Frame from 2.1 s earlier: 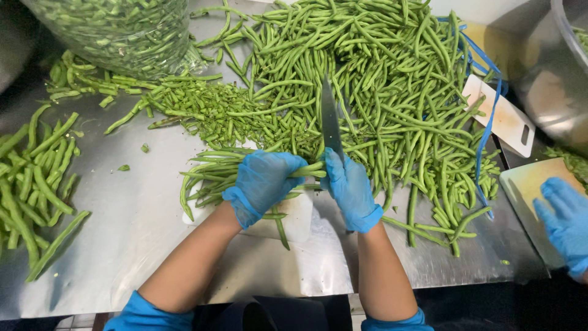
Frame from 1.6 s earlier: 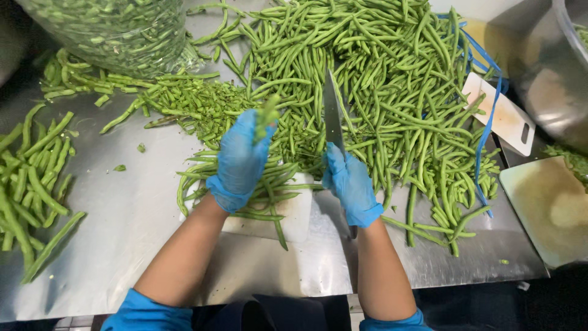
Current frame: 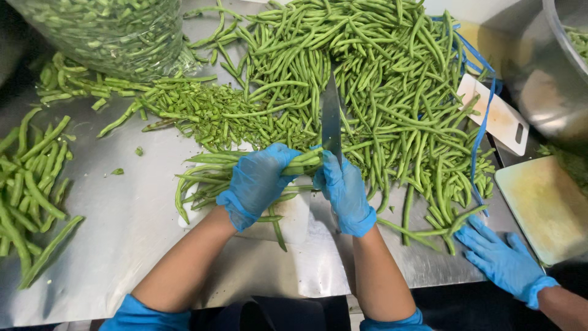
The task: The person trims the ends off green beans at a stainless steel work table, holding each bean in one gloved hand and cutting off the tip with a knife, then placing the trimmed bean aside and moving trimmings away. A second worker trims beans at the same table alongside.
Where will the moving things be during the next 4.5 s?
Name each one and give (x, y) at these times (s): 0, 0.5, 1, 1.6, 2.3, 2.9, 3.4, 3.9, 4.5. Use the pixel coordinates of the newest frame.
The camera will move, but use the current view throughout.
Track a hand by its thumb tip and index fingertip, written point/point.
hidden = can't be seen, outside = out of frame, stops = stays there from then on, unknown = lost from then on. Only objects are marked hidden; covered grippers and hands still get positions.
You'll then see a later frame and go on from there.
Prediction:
large kitchen knife: (332, 138) (335, 139) (336, 137) (350, 132) (313, 161) (318, 149) (339, 135) (333, 135) (322, 146)
bunch of green beans: (280, 165) (286, 171) (251, 142) (266, 171) (269, 162) (274, 160) (238, 128) (270, 172) (275, 167)
left hand: (294, 172)/(301, 156) (299, 178)/(304, 163) (271, 139)/(268, 127) (282, 174)/(281, 168) (298, 171)/(293, 161) (297, 173)/(292, 160) (260, 135)/(259, 124) (286, 171)/(280, 169) (301, 180)/(295, 169)
right hand: (327, 155)/(318, 167) (333, 150)/(316, 171) (335, 145)/(323, 163) (344, 144)/(338, 139) (311, 171)/(309, 154) (318, 165)/(315, 152) (334, 148)/(326, 151) (329, 151)/(326, 146) (321, 160)/(309, 163)

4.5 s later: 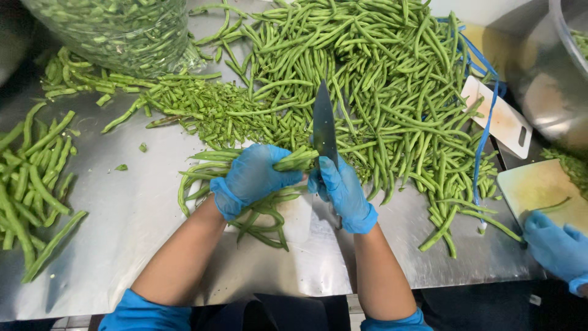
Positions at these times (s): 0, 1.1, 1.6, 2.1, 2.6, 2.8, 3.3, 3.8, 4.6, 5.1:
large kitchen knife: (325, 145) (336, 140) (340, 136) (332, 144) (337, 144) (338, 138) (339, 135) (332, 135) (322, 155) (327, 145)
bunch of green beans: (277, 165) (287, 161) (277, 174) (284, 168) (288, 171) (260, 154) (263, 165) (244, 156) (278, 168) (284, 155)
left hand: (304, 179)/(298, 168) (310, 168)/(305, 151) (296, 184)/(286, 173) (303, 180)/(301, 166) (308, 182)/(306, 166) (285, 164)/(279, 145) (277, 168)/(276, 162) (264, 161)/(255, 152) (299, 180)/(302, 162) (301, 164)/(299, 144)
right hand: (324, 159)/(312, 162) (335, 151)/(319, 165) (337, 148)/(331, 149) (331, 158)/(319, 150) (334, 155)/(320, 172) (335, 150)/(325, 161) (336, 150)/(330, 149) (331, 151)/(326, 149) (320, 166)/(319, 151) (330, 153)/(316, 169)

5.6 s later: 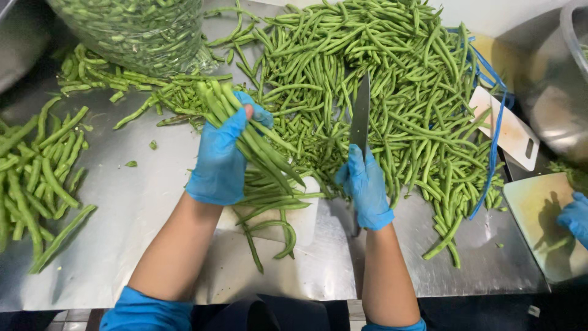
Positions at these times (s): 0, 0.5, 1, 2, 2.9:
large kitchen knife: (358, 140) (339, 148) (358, 143) (389, 139) (343, 148)
bunch of green beans: (246, 134) (280, 157) (290, 160) (287, 187) (266, 152)
left hand: (248, 111)/(248, 104) (305, 165)/(300, 155) (310, 172)/(312, 156) (303, 172)/(311, 163) (251, 128)/(247, 120)
right hand: (353, 151)/(348, 139) (338, 154)/(321, 172) (355, 147)/(337, 163) (393, 143)/(368, 156) (339, 164)/(330, 146)

